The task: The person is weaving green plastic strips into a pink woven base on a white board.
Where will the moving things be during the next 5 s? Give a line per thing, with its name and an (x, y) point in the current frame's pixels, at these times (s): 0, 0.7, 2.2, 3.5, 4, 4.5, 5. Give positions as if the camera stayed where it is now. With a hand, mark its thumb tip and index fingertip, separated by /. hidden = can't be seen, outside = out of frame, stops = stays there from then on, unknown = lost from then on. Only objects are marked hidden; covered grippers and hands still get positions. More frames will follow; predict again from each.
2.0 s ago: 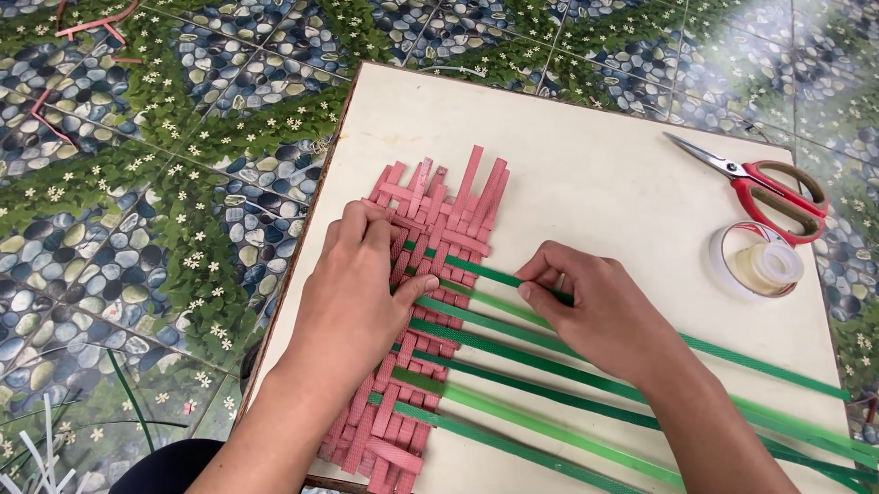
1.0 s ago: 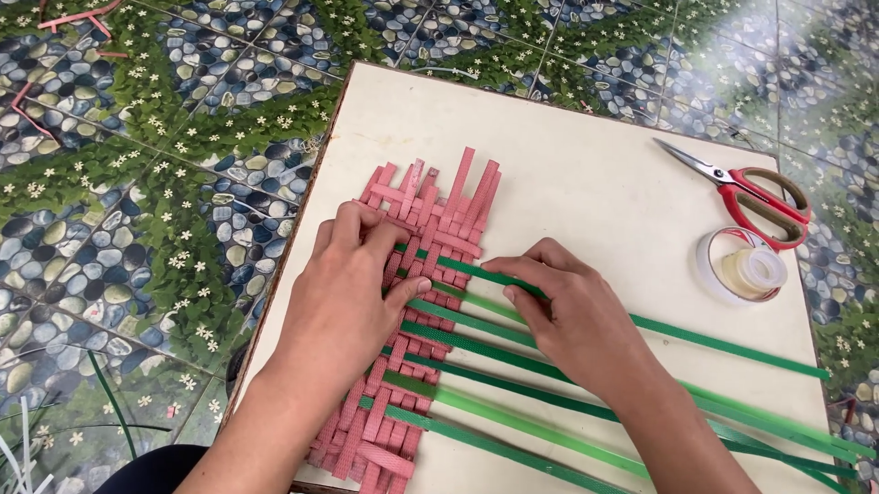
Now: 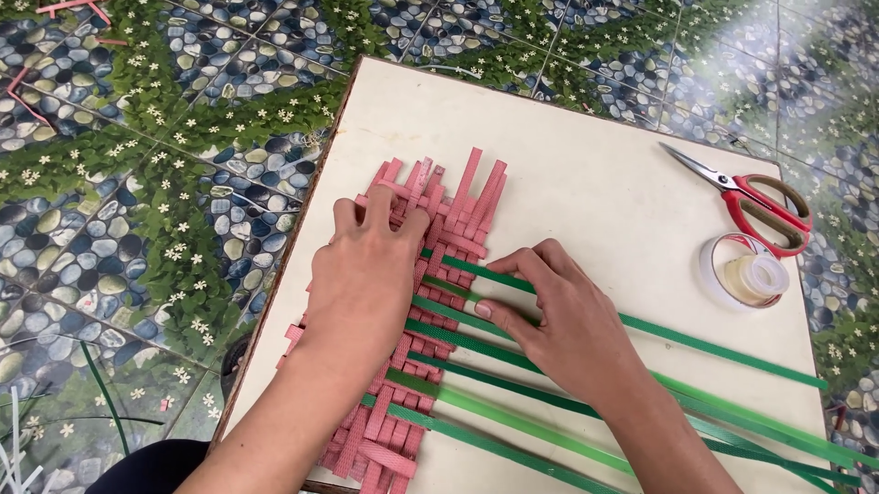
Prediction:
left hand: (363, 276)/(411, 231) (365, 304)/(412, 231) (375, 241)/(406, 250) (392, 304)/(425, 314) (415, 311)/(422, 310) (390, 298)/(426, 305) (425, 352)/(417, 345)
right hand: (483, 306)/(494, 277) (465, 324)/(494, 277) (476, 314)/(488, 281) (467, 318)/(487, 279) (465, 324)/(486, 279) (465, 320)/(487, 279) (459, 338)/(485, 276)

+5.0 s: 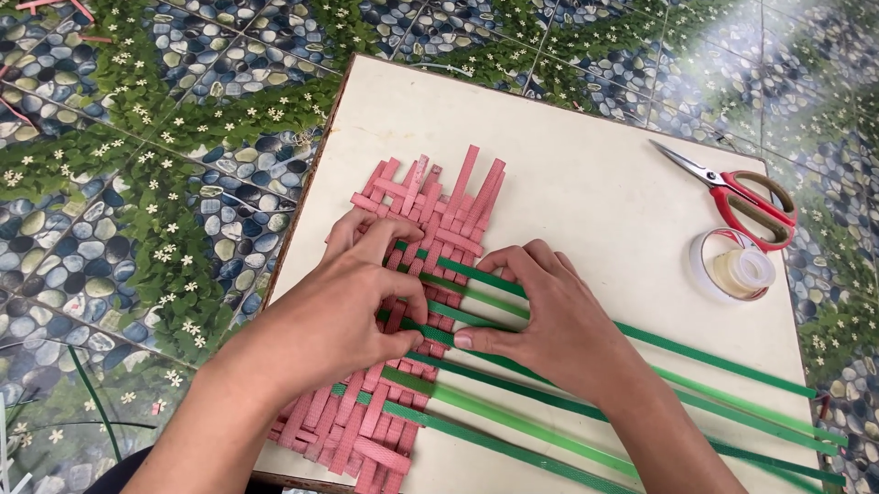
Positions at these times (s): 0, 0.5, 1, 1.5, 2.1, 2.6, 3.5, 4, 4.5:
left hand: (422, 349)/(413, 342) (419, 338)/(413, 339) (406, 313)/(420, 319) (405, 315)/(421, 324) (356, 282)/(402, 301) (353, 270)/(397, 291) (360, 323)/(360, 327) (358, 331)/(351, 324) (358, 331)/(348, 325)
right hand: (454, 335)/(479, 273) (454, 334)/(478, 273) (425, 372)/(448, 364) (434, 361)/(467, 376) (444, 369)/(462, 371) (462, 360)/(475, 366) (463, 371)/(474, 372) (474, 382)/(486, 380) (462, 368)/(460, 368)

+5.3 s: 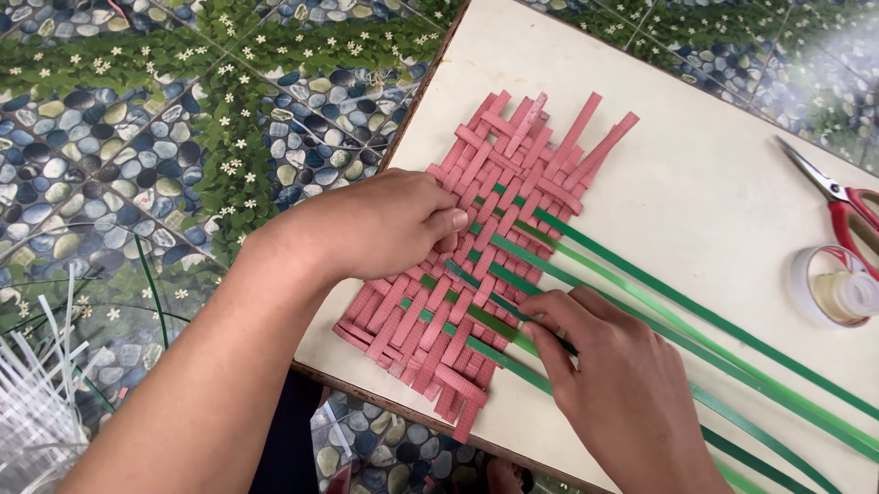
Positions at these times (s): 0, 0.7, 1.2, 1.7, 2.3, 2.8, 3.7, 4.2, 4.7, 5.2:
left hand: (460, 213)/(440, 260) (456, 215)/(429, 247) (458, 217)/(431, 250) (463, 217)/(430, 254) (413, 287)/(418, 295) (425, 294)/(421, 296) (385, 265)/(407, 292) (381, 267)/(406, 293) (400, 278)/(416, 281) (437, 299)/(415, 280)
right hand: (530, 329)/(526, 324) (578, 355)/(568, 351) (572, 350)/(564, 348) (537, 370)/(538, 357) (521, 357)/(526, 342) (523, 358)/(523, 343) (475, 321)/(494, 325) (498, 357)/(497, 329) (518, 385)/(536, 380) (497, 378)/(539, 392)

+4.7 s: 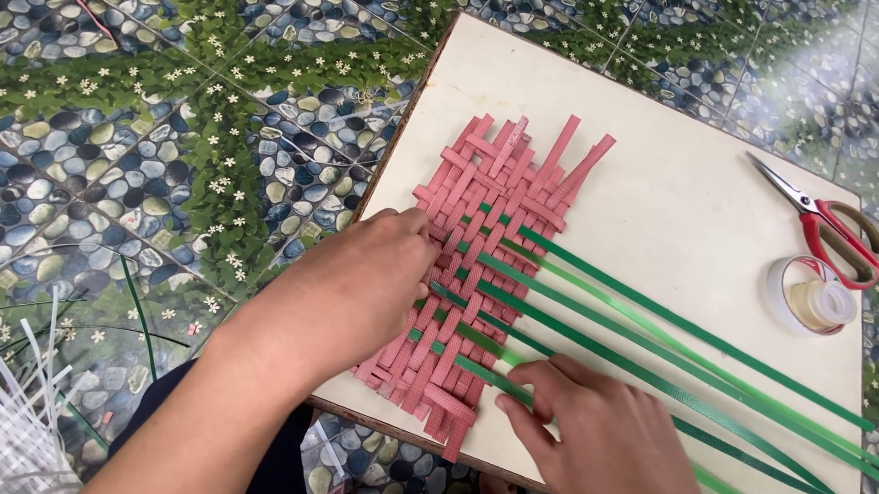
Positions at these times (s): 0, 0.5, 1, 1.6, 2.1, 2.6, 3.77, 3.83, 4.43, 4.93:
pink woven base with green plastic strips: (464, 272) (462, 273) (462, 274) (466, 276) (472, 273) (529, 254) (568, 287) (571, 288) (590, 293) (494, 158)
left hand: (388, 297)/(404, 300) (424, 317)/(403, 298) (423, 307)/(406, 300) (444, 247)/(427, 202) (458, 214)/(438, 238) (496, 196)/(502, 191) (529, 232)/(538, 229) (533, 237)/(542, 234) (546, 259)/(487, 292) (423, 158)/(442, 111)
right hand: (506, 400)/(524, 394) (486, 393)/(527, 406) (483, 391)/(511, 393) (483, 396)/(546, 285) (487, 410)/(554, 290) (728, 288)/(722, 239) (719, 266)/(696, 303) (718, 268)/(700, 305) outside outside/(869, 393)

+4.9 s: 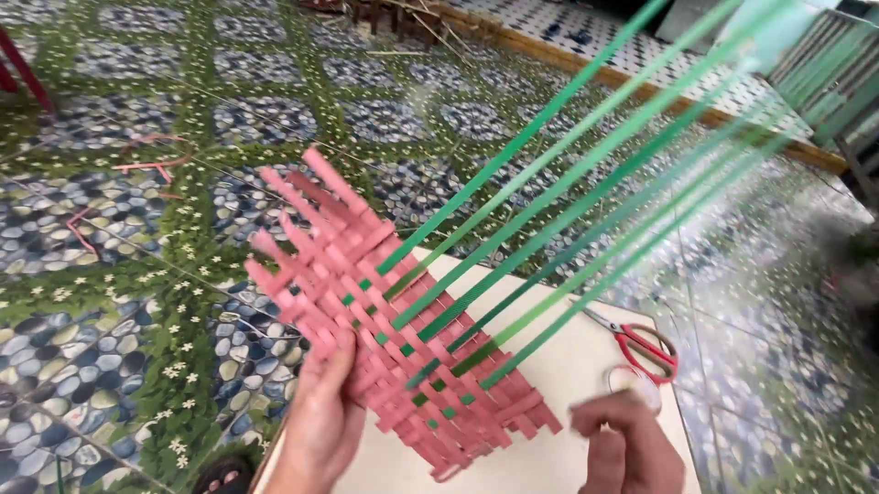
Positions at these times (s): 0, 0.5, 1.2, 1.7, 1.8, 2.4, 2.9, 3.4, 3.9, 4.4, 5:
pink woven base with green plastic strips: (389, 329) (417, 361) (450, 371) (477, 377) (473, 363) (366, 350) (356, 374) (294, 368) (300, 392) (318, 400) (354, 285)
left hand: (347, 335)/(359, 306) (385, 379)/(382, 361) (405, 385)/(402, 362) (367, 366)/(382, 344) (369, 371)/(388, 349) (342, 376)/(344, 332) (333, 385)/(337, 344) (240, 371)/(259, 360) (236, 366)/(254, 338) (263, 367)/(279, 341) (156, 334)/(302, 297)
right hand: (604, 425)/(571, 428) (515, 395)/(516, 361) (565, 380)/(563, 349) (596, 380)/(593, 344) (587, 383)/(589, 347) (741, 402)/(719, 346) (572, 373)/(668, 336) (598, 393)/(592, 341) outside/(571, 428) (487, 348)/(509, 292) (470, 275)/(487, 297)

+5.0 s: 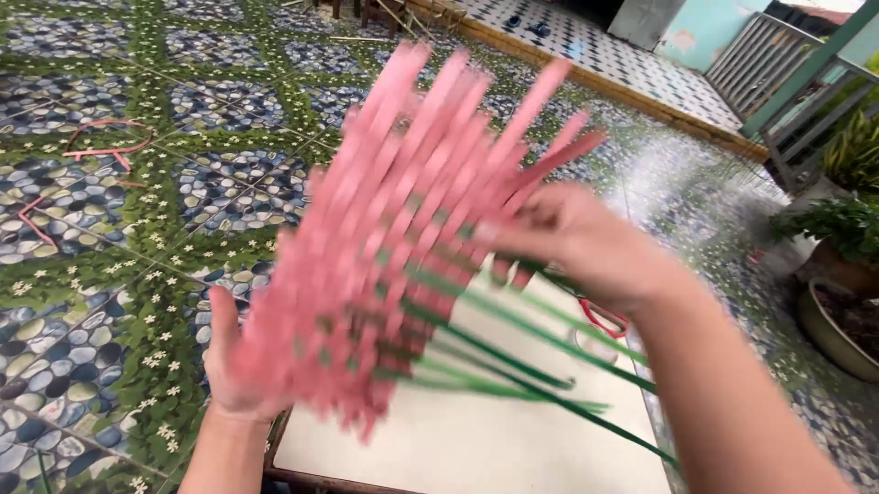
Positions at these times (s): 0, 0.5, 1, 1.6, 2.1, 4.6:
pink woven base with green plastic strips: (385, 244) (791, 13) (730, 86) (679, 83) (677, 65) hidden
left hand: (215, 289)/(333, 259) (374, 336)/(394, 285) (478, 387)/(438, 295) (436, 349)/(431, 350) (443, 346)/(435, 354) unknown
right hand: (480, 232)/(492, 251) outside/(859, 108) (765, 194)/(737, 202) (594, 311)/(565, 258) (515, 348)/(487, 370) unknown

